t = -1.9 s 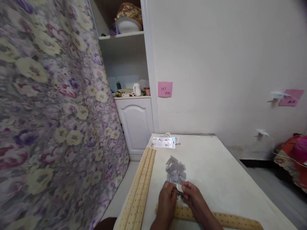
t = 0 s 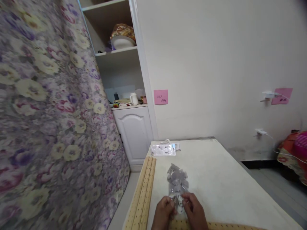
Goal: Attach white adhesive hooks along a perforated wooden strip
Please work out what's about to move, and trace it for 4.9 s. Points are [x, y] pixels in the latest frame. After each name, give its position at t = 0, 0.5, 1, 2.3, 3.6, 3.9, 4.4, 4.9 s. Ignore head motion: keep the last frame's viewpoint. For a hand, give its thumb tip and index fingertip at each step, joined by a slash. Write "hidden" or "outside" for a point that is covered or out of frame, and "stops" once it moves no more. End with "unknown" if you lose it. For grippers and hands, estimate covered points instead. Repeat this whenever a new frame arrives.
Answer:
white adhesive hook: [179, 200] [176, 208] [176, 216] outside [164, 228] [165, 227] [164, 226] [165, 225]
left hand: [176, 201]/[172, 207] [181, 213]/[181, 212] [176, 220]/[175, 215] unknown
right hand: [182, 201]/[182, 198] [181, 212]/[179, 214] [179, 219]/[182, 222] [172, 228]/[170, 229] outside/[165, 224] outside/[166, 224] outside/[165, 222] [172, 229]/[164, 222]

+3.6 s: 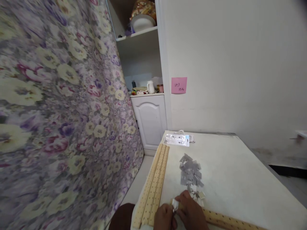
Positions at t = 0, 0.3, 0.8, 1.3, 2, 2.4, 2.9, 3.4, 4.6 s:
left hand: [173, 202]/[172, 216] [173, 203]/[173, 216] [177, 212]/[175, 215] [176, 210]/[175, 214] [178, 206]/[176, 211] [178, 208]/[175, 210] [175, 208]/[175, 206] [174, 209]/[175, 203] [173, 211]/[173, 202]
right hand: [183, 212]/[176, 201] [184, 210]/[177, 202] [182, 210]/[176, 200] [182, 207]/[176, 200] [183, 206]/[176, 199] [183, 206]/[176, 199] [182, 206]/[176, 199] [182, 205]/[176, 199] [183, 202]/[178, 197]

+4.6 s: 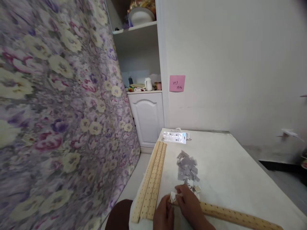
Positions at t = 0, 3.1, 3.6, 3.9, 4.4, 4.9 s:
white adhesive hook: hidden [196, 186] [198, 186] [201, 187] [194, 198] [190, 199]
right hand: [180, 196]/[175, 191] [202, 190]/[198, 188] [201, 186]/[202, 190] [202, 184]/[202, 187] [196, 201]/[197, 200] [194, 206]/[194, 203]

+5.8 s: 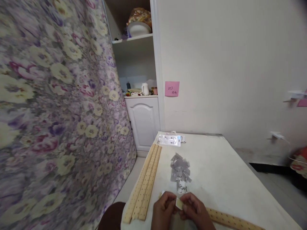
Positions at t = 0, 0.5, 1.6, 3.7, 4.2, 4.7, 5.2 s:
left hand: [177, 201]/[177, 202] [177, 202]/[177, 201] [177, 204]/[179, 208] [176, 210]/[173, 207] [173, 210]/[171, 205] [174, 211]/[172, 204] [174, 210]/[174, 203]
right hand: [184, 205]/[182, 204] [183, 206]/[179, 201] [183, 201]/[181, 205] [179, 197]/[177, 199] [180, 196]/[178, 198] [179, 198]/[176, 198] [179, 198]/[177, 199]

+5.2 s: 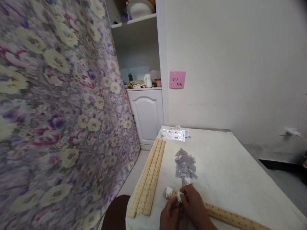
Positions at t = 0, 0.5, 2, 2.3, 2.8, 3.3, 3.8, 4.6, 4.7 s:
left hand: [180, 207]/[179, 198] [181, 206]/[180, 198] [182, 208]/[180, 198] [182, 209]/[180, 198] [183, 210]/[181, 198] [186, 210]/[184, 198] [186, 210]/[185, 198] [182, 210]/[182, 199] [181, 211]/[183, 200]

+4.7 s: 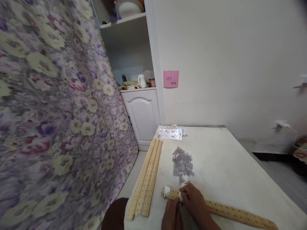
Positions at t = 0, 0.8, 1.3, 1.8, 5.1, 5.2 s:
white adhesive hook: [181, 196] [182, 195] [182, 195] [181, 195] [174, 193] [174, 193]
left hand: [179, 210]/[181, 199] [177, 213]/[181, 199] [177, 214]/[181, 200] [178, 213]/[183, 202] [191, 206]/[192, 203] [192, 199]/[193, 200]
right hand: [185, 194]/[181, 194] [187, 199]/[181, 193] [187, 197]/[181, 193] [186, 197]/[181, 195] [199, 190]/[198, 192] [197, 193]/[196, 195]

